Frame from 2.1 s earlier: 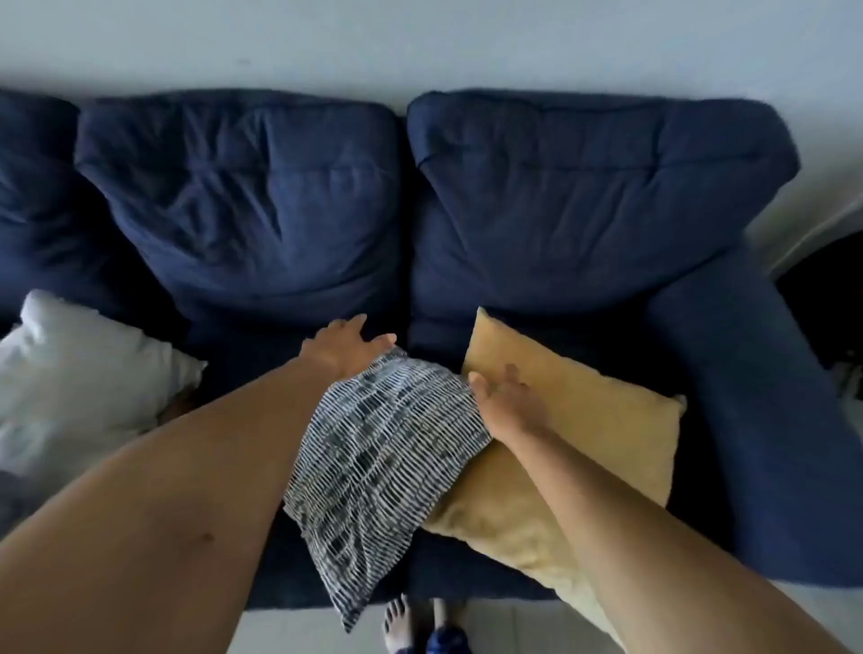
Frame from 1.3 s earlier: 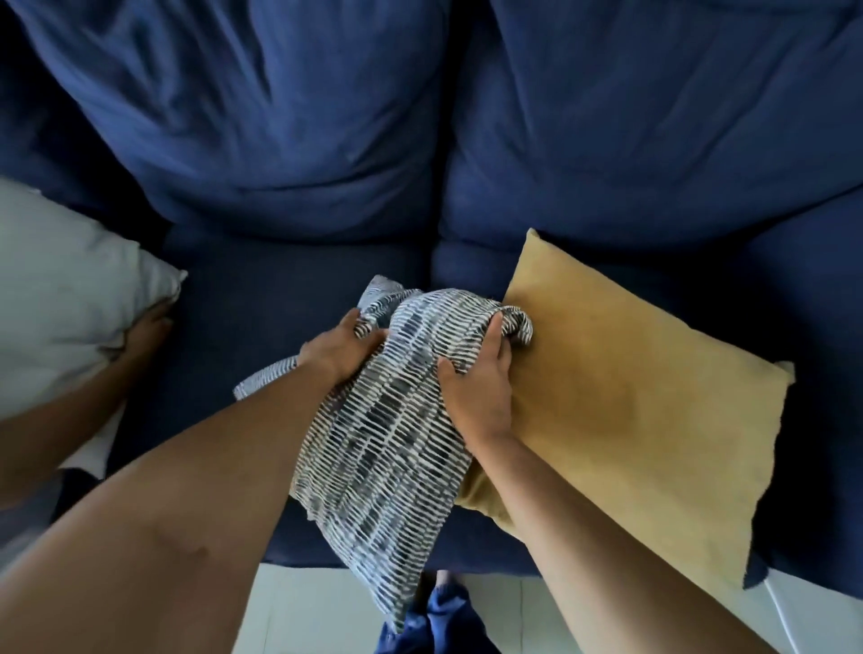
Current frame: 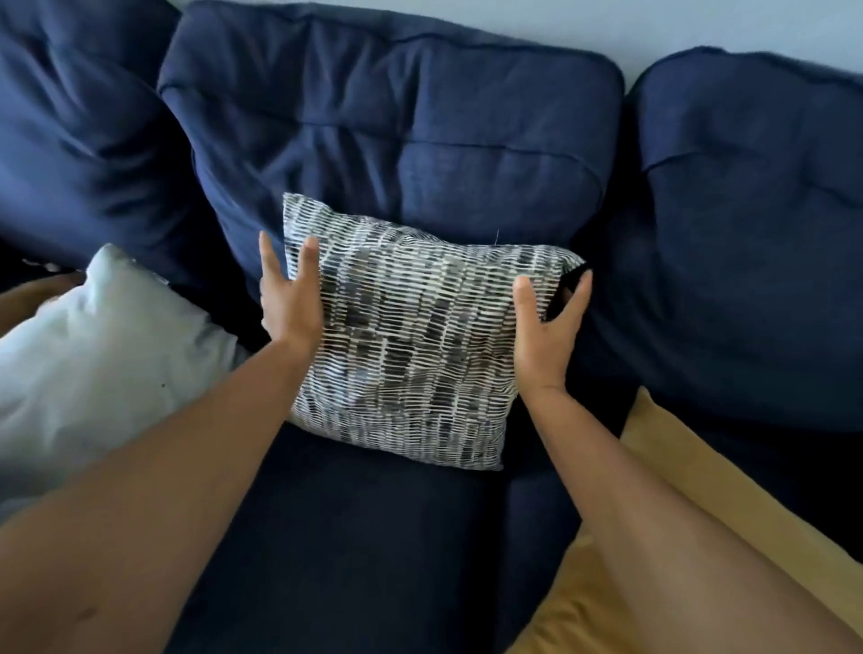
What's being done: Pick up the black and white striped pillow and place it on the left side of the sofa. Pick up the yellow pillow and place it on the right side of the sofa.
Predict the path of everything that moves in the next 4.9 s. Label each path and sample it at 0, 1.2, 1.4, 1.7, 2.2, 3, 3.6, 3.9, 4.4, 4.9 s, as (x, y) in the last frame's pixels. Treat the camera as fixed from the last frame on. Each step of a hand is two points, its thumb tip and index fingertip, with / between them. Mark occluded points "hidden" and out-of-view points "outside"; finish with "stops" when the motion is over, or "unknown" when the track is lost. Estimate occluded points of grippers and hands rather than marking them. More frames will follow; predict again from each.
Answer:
black and white striped pillow: (411, 344) (401, 320) stops
yellow pillow: (674, 573) (674, 573) (674, 573) (674, 573) (674, 573) (635, 624) (768, 414) (759, 408) (809, 416) (845, 412)
left hand: (309, 238)/(264, 234) (272, 191)/(249, 178) (383, 251)/(376, 200) (368, 267)/(360, 221) (553, 362)/(560, 328) (713, 503)/(620, 468) outside/(729, 325) (827, 320)/(665, 283) (765, 222)/(758, 241) (773, 225)/(730, 240)
right hand: (522, 278)/(584, 271) (543, 239)/(574, 226) (462, 267)/(483, 213) (485, 293)/(497, 247) (635, 389)/(653, 361) outside outside outside outside outside

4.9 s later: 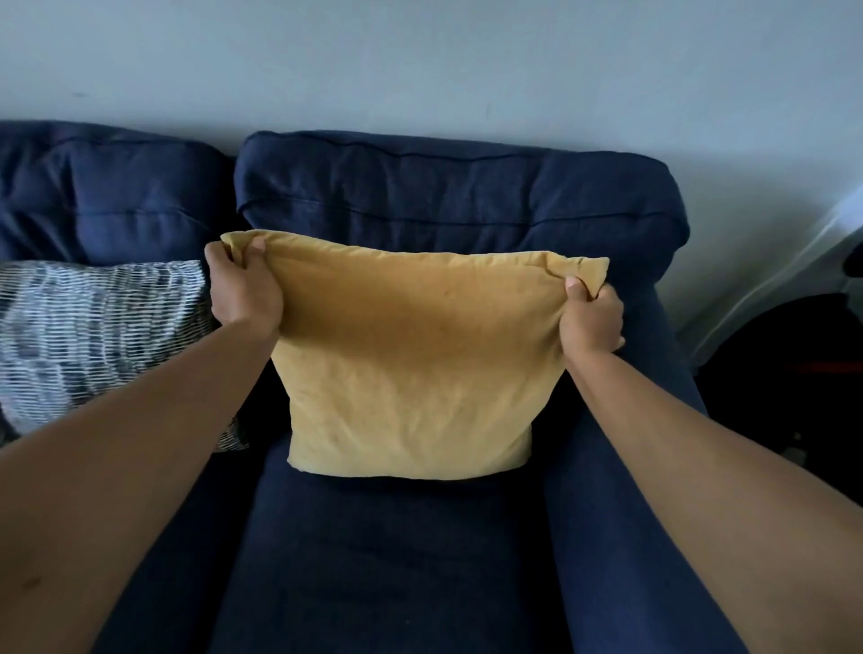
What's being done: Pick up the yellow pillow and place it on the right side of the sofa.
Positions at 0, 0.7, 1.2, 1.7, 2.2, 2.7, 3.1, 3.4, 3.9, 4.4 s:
left hand: (250, 241)/(241, 254) (376, 295)/(359, 255) (348, 276)/(327, 243) (343, 252)/(336, 261) (330, 221)/(321, 225) (253, 258)/(267, 265) (252, 244)/(269, 252) (264, 245)/(212, 208) (343, 290)/(328, 253) (342, 296)/(321, 258)
right hand: (580, 275)/(581, 289) (481, 292)/(494, 259) (471, 273)/(501, 236) (485, 269)/(492, 276) (481, 253)/(495, 242) (535, 275)/(531, 289) (552, 279)/(545, 294) (542, 255)/(592, 238) (486, 295)/(501, 265) (437, 337)/(454, 298)

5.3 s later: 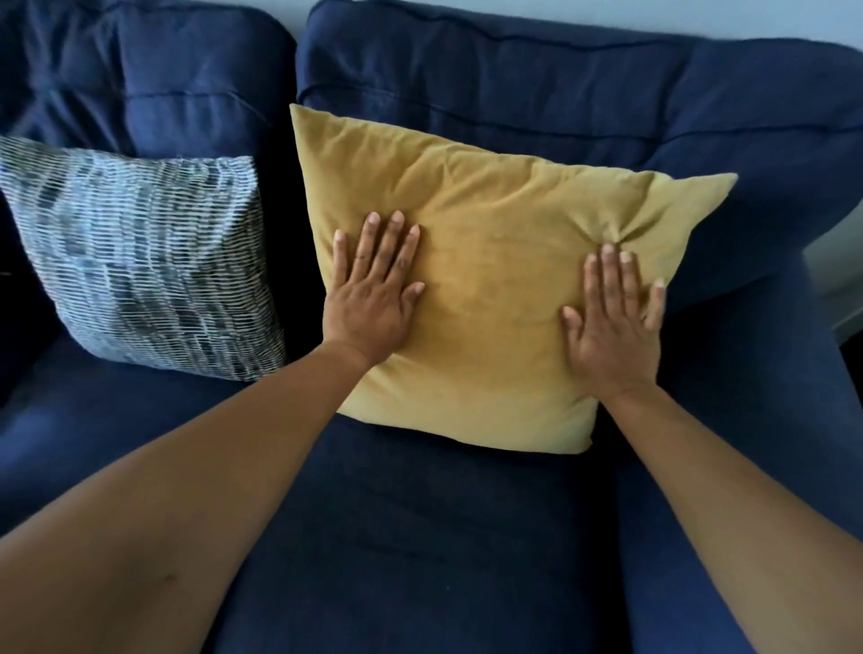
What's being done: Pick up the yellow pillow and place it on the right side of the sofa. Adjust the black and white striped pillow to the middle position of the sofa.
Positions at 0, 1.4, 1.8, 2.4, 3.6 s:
black and white striped pillow: (151, 259) (151, 259) (132, 251) (123, 250) (123, 250)
left hand: (420, 281)/(410, 229) (77, 172)/(51, 148) (21, 169)/(42, 185) outside (68, 213)/(57, 172)
right hand: (568, 307)/(598, 257) (223, 175)/(231, 182) (231, 199)/(271, 216) (182, 153)/(219, 127) (208, 229)/(225, 186)

